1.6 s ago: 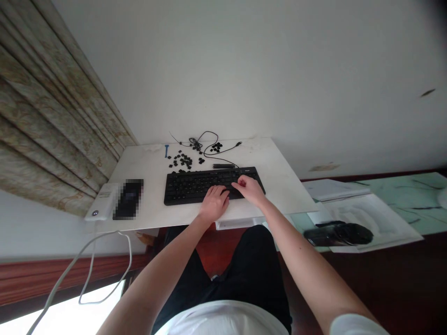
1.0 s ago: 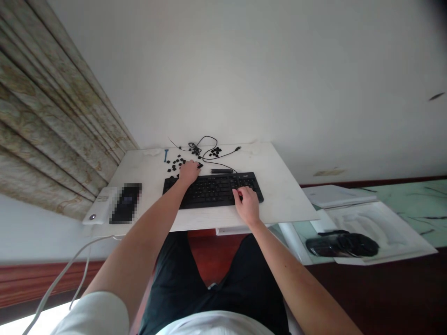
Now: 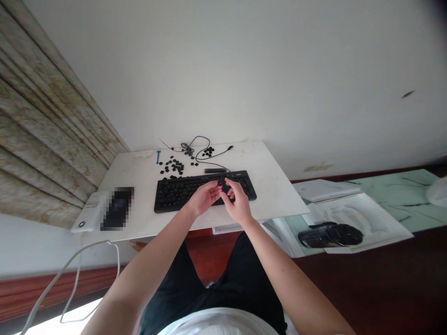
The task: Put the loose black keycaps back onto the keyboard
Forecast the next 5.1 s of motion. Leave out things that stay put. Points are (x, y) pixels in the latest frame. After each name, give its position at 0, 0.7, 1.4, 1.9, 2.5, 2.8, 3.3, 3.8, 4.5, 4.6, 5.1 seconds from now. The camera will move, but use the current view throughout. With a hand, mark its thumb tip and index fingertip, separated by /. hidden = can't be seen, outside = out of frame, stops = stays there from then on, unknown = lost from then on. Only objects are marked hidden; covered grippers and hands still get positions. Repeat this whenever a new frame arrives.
small black keycap: (221, 184) (219, 188) (191, 195) stops
left hand: (217, 183)/(218, 184) (186, 194)/(189, 193) (176, 200)/(178, 197) stops
right hand: (223, 193)/(224, 180) (218, 186)/(219, 190) (191, 196)/(191, 197) (192, 198)/(190, 198) (191, 200)/(194, 195) (190, 200)/(196, 196) (192, 198)/(195, 199) (191, 198)/(194, 198) stops

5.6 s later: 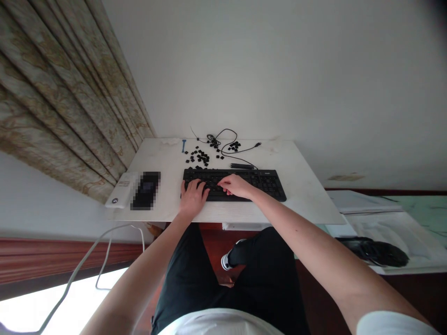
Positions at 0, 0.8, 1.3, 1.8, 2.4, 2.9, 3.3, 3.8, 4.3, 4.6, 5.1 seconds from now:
small black keycap: hidden hidden hidden hidden hidden (209, 158) (228, 170) (236, 187) (244, 181) (239, 181) (200, 182)
left hand: (207, 190)/(207, 185) (208, 191)/(206, 185) (208, 191)/(206, 184) (207, 190)/(206, 185) (211, 164)/(208, 164) (209, 164)/(210, 163) (227, 168)/(226, 168) (236, 185)/(236, 188) (193, 190)/(194, 187) (194, 188)/(191, 182) (193, 188)/(191, 183)
right hand: (220, 186)/(217, 189) (217, 190)/(220, 190) (218, 191)/(222, 190) (237, 180)/(240, 186) (239, 184)/(240, 188) (239, 184)/(239, 187) (238, 186)/(239, 185) (236, 193)/(233, 187) (245, 185)/(243, 184) (241, 187)/(237, 184) (198, 183)/(200, 182)

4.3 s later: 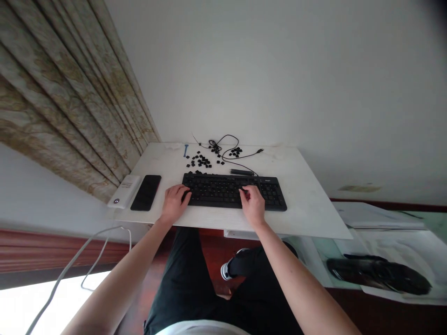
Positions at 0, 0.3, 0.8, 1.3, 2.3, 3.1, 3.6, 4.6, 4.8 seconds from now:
small black keycap: (241, 188) (236, 187) (197, 187) (193, 184) (194, 184) (196, 181) hidden hidden hidden
left hand: (190, 194)/(191, 191) (191, 192)/(189, 186) (190, 192)/(189, 187) (190, 192)/(190, 187) (190, 193)/(190, 187) (189, 192)/(190, 186) (195, 196)/(197, 188) (213, 163)/(213, 164) (215, 165)/(219, 167)
right hand: (242, 192)/(241, 191) (238, 193)/(234, 190) (195, 188)/(198, 187) (192, 185)/(194, 185) (193, 185)/(196, 185) (197, 180)/(202, 184) (245, 190)/(248, 196) stops

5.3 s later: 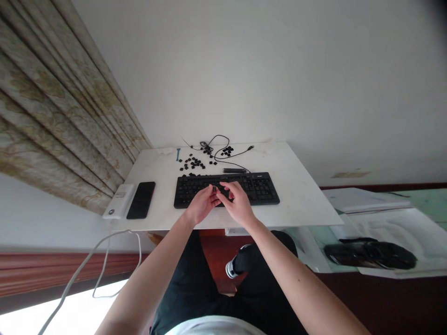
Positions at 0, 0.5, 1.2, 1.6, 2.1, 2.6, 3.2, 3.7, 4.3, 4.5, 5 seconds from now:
small black keycap: (214, 188) (212, 195) (222, 180) (218, 171) (219, 171) (212, 178) stops
left hand: (212, 185)/(217, 191) (208, 193)/(214, 198) (186, 193)/(186, 189) (182, 191)/(183, 187) stops
right hand: (220, 195)/(219, 185) (212, 199)/(212, 196) (221, 179)/(224, 179) (215, 172)/(219, 170) (218, 171)/(219, 172) (212, 180)/(212, 180) stops

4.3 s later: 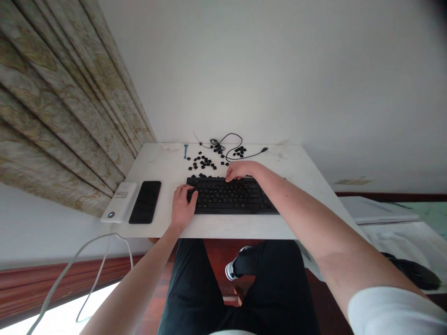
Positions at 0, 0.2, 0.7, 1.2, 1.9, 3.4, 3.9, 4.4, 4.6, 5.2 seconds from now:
small black keycap: hidden hidden hidden hidden hidden (202, 169) (222, 172) (233, 202) (235, 203) (214, 202)
left hand: (194, 193)/(194, 190) (194, 192)/(194, 190) (194, 192)/(194, 190) (194, 192)/(194, 190) (196, 193)/(194, 190) (201, 175)/(201, 175) (221, 174)/(220, 176) (232, 202)/(233, 203) (228, 204)/(231, 208) (189, 205)/(191, 202)
right hand: (225, 185)/(227, 182) (225, 185)/(227, 181) (225, 184)/(226, 182) (225, 185)/(226, 181) (226, 185)/(225, 181) (241, 195)/(240, 197) (246, 195)/(243, 194) (235, 209)/(229, 201) (237, 207)/(236, 202) (214, 207)/(213, 202)

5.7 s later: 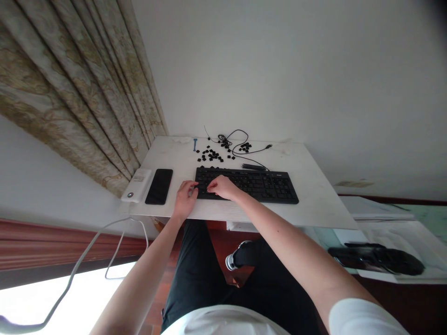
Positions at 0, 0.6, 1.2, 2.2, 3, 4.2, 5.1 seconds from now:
small black keycap: hidden hidden hidden hidden (214, 151) (230, 185) (246, 167)
left hand: (196, 189)/(199, 186) (195, 190)/(199, 186) (196, 190)/(200, 186) (217, 164)/(217, 155) (212, 157)/(216, 154) (224, 189)/(224, 184) (230, 188)/(228, 182)
right hand: (208, 192)/(207, 192) (205, 197)/(207, 191) (209, 195)/(212, 193) (249, 182)/(252, 191) (250, 182)/(252, 191) (233, 190)/(232, 189) (245, 172)/(244, 169)

